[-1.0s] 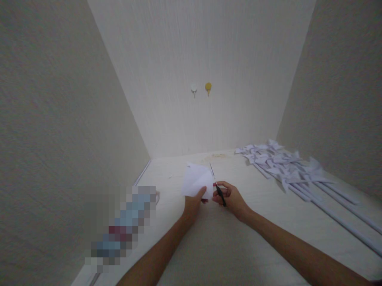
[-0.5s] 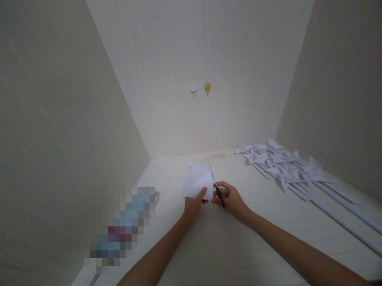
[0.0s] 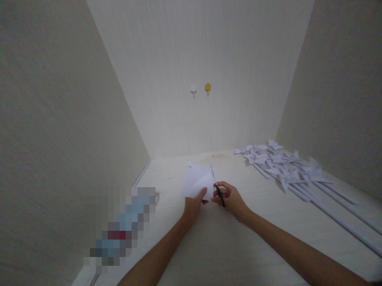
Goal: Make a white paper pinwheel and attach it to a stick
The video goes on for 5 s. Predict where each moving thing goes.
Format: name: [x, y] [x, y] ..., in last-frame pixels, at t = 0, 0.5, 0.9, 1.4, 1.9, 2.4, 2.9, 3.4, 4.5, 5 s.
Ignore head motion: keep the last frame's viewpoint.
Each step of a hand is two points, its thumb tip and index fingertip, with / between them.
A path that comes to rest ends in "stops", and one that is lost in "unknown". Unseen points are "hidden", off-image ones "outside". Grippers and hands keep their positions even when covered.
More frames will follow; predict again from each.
white paper square for pinwheel: [198, 182] [201, 183] [199, 182] [180, 181] [180, 182] [180, 181] [180, 181] [192, 181] [212, 188] [199, 180]
black-handled scissors: [217, 187] [218, 187] [221, 186] [212, 196] [212, 198] [212, 198] [211, 199] [219, 186] [229, 179] [233, 176]
left hand: [206, 187]/[205, 195] [210, 190]/[209, 198] [208, 189]/[208, 193] [190, 181]/[190, 179] [191, 181]/[190, 179] [190, 181]/[190, 180] [190, 182]/[190, 180] [202, 186]/[201, 185] [207, 192]/[209, 190] [205, 188]/[202, 182]
right hand: [211, 200]/[214, 187] [211, 198]/[216, 188] [213, 192]/[216, 187] [210, 200]/[209, 199] [211, 205]/[208, 202] [212, 204]/[208, 202] [212, 205]/[209, 202] [213, 192]/[217, 188] [223, 185]/[225, 175] [224, 182]/[228, 175]

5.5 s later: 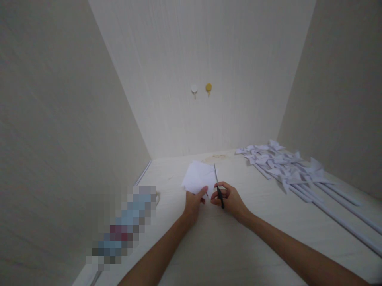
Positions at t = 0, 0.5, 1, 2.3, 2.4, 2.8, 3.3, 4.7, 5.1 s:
white paper square for pinwheel: [199, 178] [200, 178] [193, 177] [196, 177] [196, 176] [195, 176] [207, 181] [211, 182] [206, 182]
black-handled scissors: [218, 188] [218, 188] [227, 178] [225, 187] [226, 187] [226, 188] [230, 189] stops
left hand: [208, 187]/[204, 186] [208, 187]/[205, 188] [203, 184]/[200, 183] [205, 185]/[204, 188] [205, 184]/[204, 188] [203, 184]/[199, 184] [213, 192]/[211, 197] [208, 189]/[211, 187] [208, 190]/[205, 186]
right hand: [211, 202]/[215, 188] [211, 202]/[215, 188] [226, 183]/[225, 178] [233, 192]/[223, 187] [233, 191]/[224, 188] [228, 189]/[220, 184] [212, 198]/[214, 207] [220, 184]/[222, 187] [218, 187]/[221, 192]

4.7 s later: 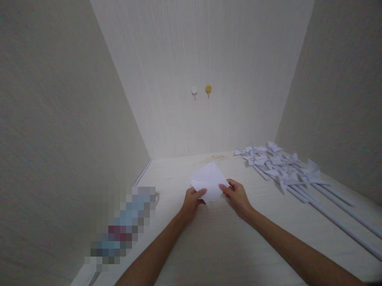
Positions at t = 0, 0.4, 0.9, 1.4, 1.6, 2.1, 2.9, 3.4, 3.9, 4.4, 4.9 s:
left hand: [207, 189]/[210, 187] [208, 190]/[205, 186] [207, 189]/[206, 188] [207, 189]/[204, 185] [207, 189]/[204, 183] [208, 190]/[204, 183] [199, 183]/[201, 185] [211, 194]/[209, 185] [210, 191]/[209, 190] [209, 190]/[207, 183] [210, 192]/[207, 183]
right hand: [220, 185]/[221, 187] [217, 187]/[220, 193] [213, 193]/[214, 202] [210, 203]/[211, 208] [211, 205]/[210, 207] [210, 205]/[214, 209] [216, 191]/[221, 197] [218, 187]/[222, 187] [210, 198]/[211, 209] [210, 204]/[212, 210] [211, 207]/[208, 203]

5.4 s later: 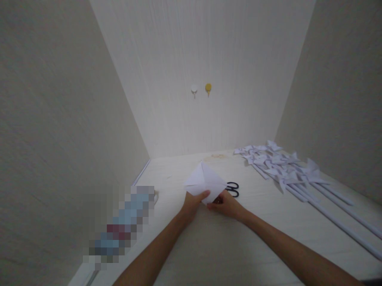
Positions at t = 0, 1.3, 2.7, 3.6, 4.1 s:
left hand: [209, 191]/[206, 181] [210, 191]/[205, 181] [208, 189]/[207, 189] stops
right hand: [209, 207]/[207, 201] [209, 206]/[214, 209] [225, 178]/[220, 189] [209, 198]/[211, 207] [210, 200]/[211, 205]

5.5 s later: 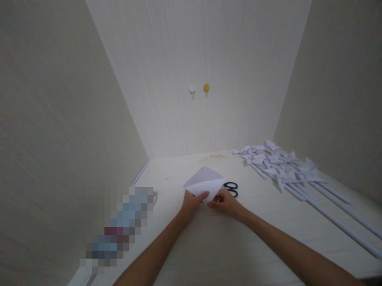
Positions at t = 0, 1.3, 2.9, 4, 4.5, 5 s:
white paper square for pinwheel: [204, 183] [210, 193] [208, 194] [213, 199] [211, 198] [210, 195]
left hand: [209, 192]/[205, 185] [206, 188]/[206, 186] [207, 190]/[201, 187] [211, 196]/[206, 193] [210, 195]/[207, 195] [209, 192]/[210, 192]
right hand: [207, 205]/[212, 207] [214, 189]/[215, 190] [216, 187]/[219, 186] [224, 183]/[223, 185] [221, 186]/[220, 187] [213, 194]/[212, 197]

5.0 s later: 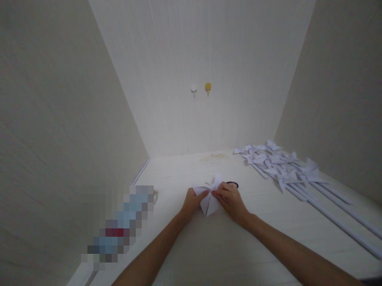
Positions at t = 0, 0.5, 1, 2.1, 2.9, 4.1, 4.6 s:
left hand: [209, 191]/[210, 191] [209, 192]/[209, 192] [210, 192]/[207, 191] [205, 191]/[202, 188] [208, 193]/[205, 194] stops
right hand: [214, 193]/[212, 196] [213, 193]/[211, 196] [214, 194]/[209, 195] [223, 194]/[220, 190] [214, 193]/[214, 195] stops

